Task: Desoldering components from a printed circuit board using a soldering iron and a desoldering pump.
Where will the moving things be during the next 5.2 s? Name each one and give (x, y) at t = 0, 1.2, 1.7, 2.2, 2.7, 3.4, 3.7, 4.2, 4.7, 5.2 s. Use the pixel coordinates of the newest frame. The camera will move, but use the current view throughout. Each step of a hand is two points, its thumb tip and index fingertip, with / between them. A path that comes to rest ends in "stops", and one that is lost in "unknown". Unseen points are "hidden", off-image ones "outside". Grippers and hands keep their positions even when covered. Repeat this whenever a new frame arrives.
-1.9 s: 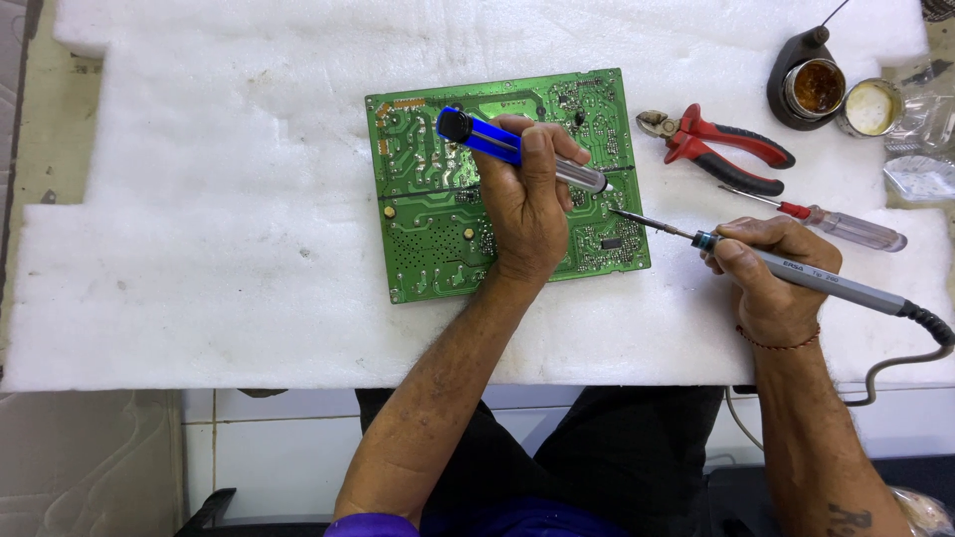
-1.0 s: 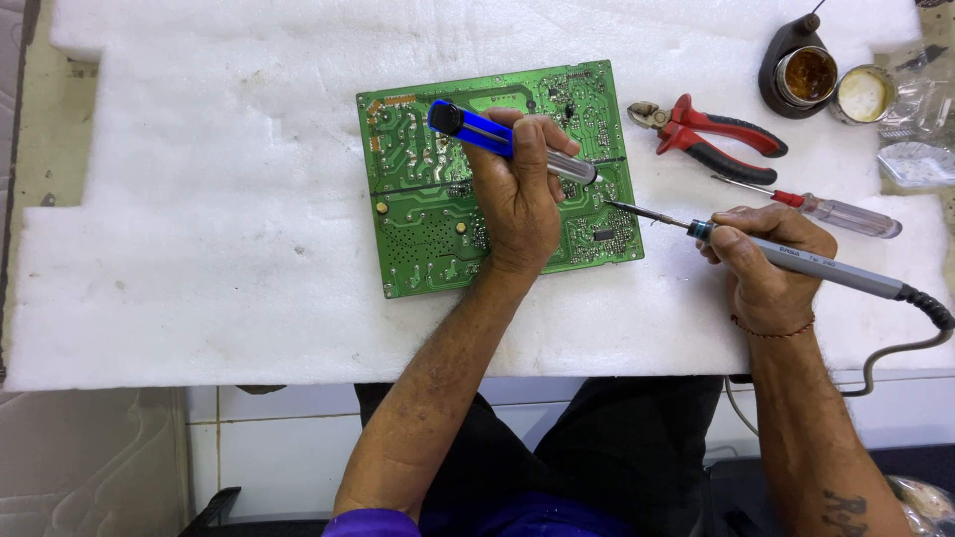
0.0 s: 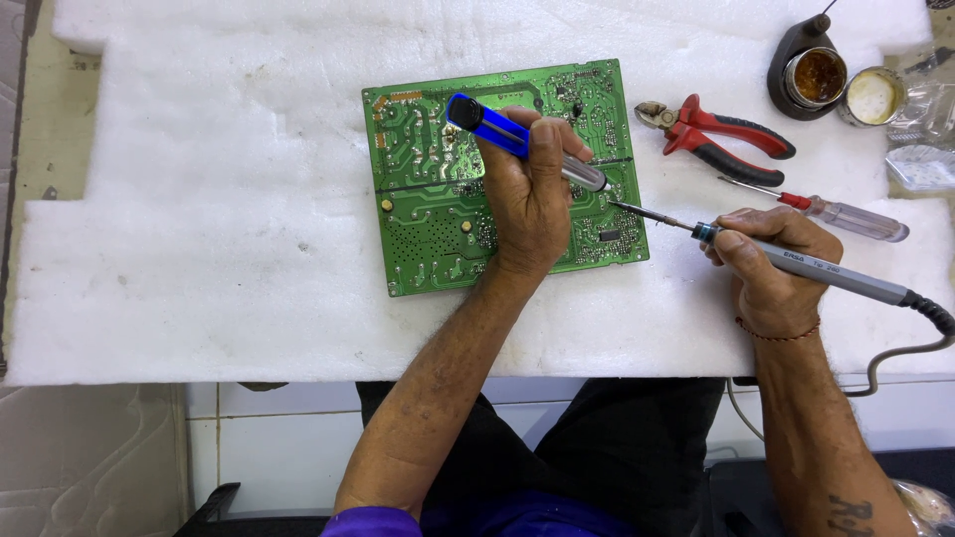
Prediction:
blue and silver desoldering pump: (530, 146) (505, 100) (511, 110) (565, 119) (564, 115) (560, 94) (562, 116) (544, 165) (560, 163) (560, 161)
left hand: (541, 126)/(546, 126) (517, 71)/(526, 59) (456, 34)/(546, 113) (494, 23)/(574, 169) outside/(596, 88) (556, 45)/(568, 44) (574, 87)/(561, 70) (568, 148)/(540, 125) (588, 150)/(561, 122) (594, 148)/(564, 117)

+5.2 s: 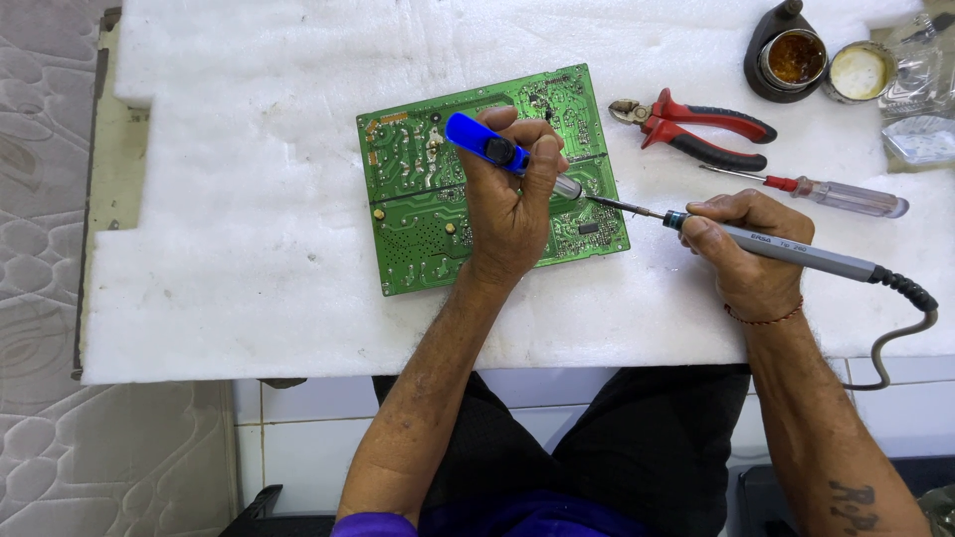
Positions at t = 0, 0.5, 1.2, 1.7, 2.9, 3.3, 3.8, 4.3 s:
blue and silver desoldering pump: (516, 161) (539, 146) (480, 149) (492, 155) stops
grey soldering iron: (739, 237) (769, 226) (736, 235) (738, 236) (743, 231) (741, 232) stops
left hand: (546, 146)/(515, 122) (570, 141)/(550, 105) (496, 125)/(469, 101) (505, 137)/(482, 110) stops
right hand: (689, 219)/(691, 211) (726, 206)/(728, 210) (686, 216)/(692, 208) stops

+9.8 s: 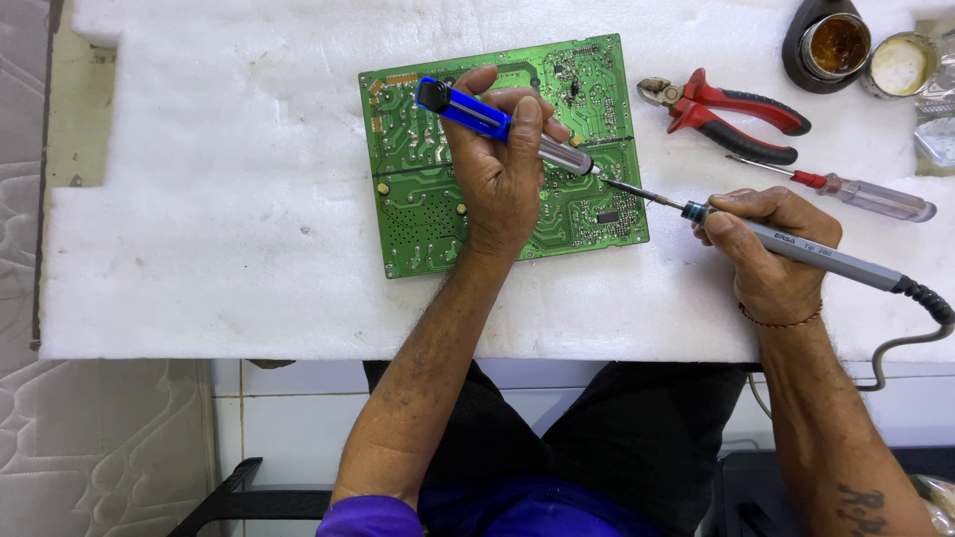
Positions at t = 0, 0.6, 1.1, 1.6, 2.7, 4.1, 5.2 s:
blue and silver desoldering pump: (509, 128) (511, 130) (510, 129) (510, 129) (507, 130) (508, 131) (439, 77)
left hand: (525, 109)/(501, 80) (529, 109)/(503, 80) (528, 108)/(503, 80) (528, 106)/(502, 80) (526, 108)/(500, 78) (525, 111)/(498, 79) outside/(465, 59)
right hand: (709, 214)/(718, 207) (706, 212)/(712, 203) (705, 213)/(713, 209) (717, 188)/(717, 210) (714, 201)/(714, 200) stops

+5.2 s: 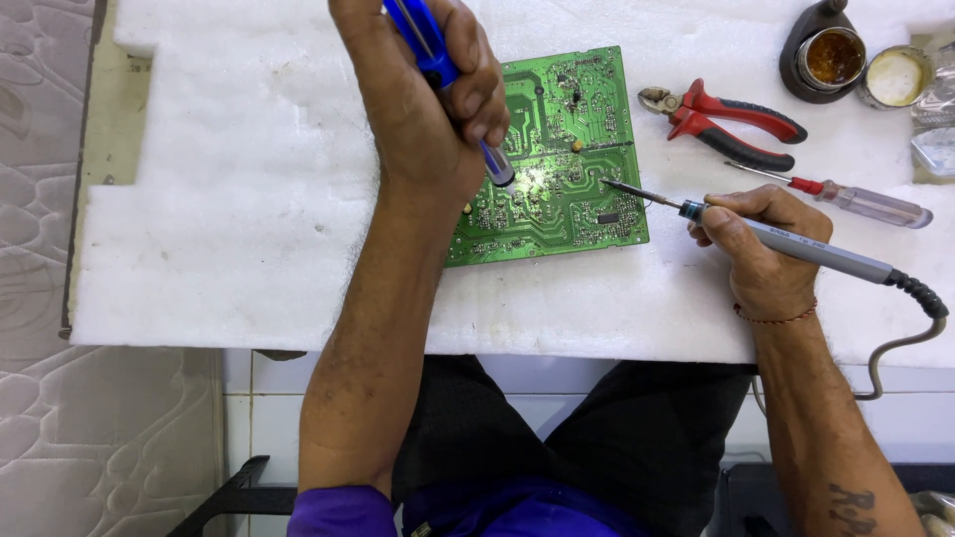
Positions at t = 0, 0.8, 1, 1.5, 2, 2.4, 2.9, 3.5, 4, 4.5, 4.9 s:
blue and silver desoldering pump: (445, 78) (541, 86) (545, 90) (559, 95) (565, 96) (486, 88) (371, 232) (318, 246) stops
grey soldering iron: (755, 230) (757, 232) (760, 231) (755, 229) (756, 228) (762, 227) (814, 218) outside outside outside outside
left hand: outside/(469, 63) (558, 74)/(549, 52) (566, 80)/(553, 56) (587, 90)/(571, 60) (594, 92)/(574, 63) (482, 64)/(471, 40) (368, 217)/(341, 195) (303, 222)/(291, 212) (307, 225)/(294, 215) stops
right hand: (707, 205)/(709, 202) (709, 207)/(712, 203) (712, 207)/(714, 206) (709, 206)/(711, 202) (709, 204)/(711, 205) (719, 204)/(719, 203) (782, 187)/(778, 190) outside outside outside outside

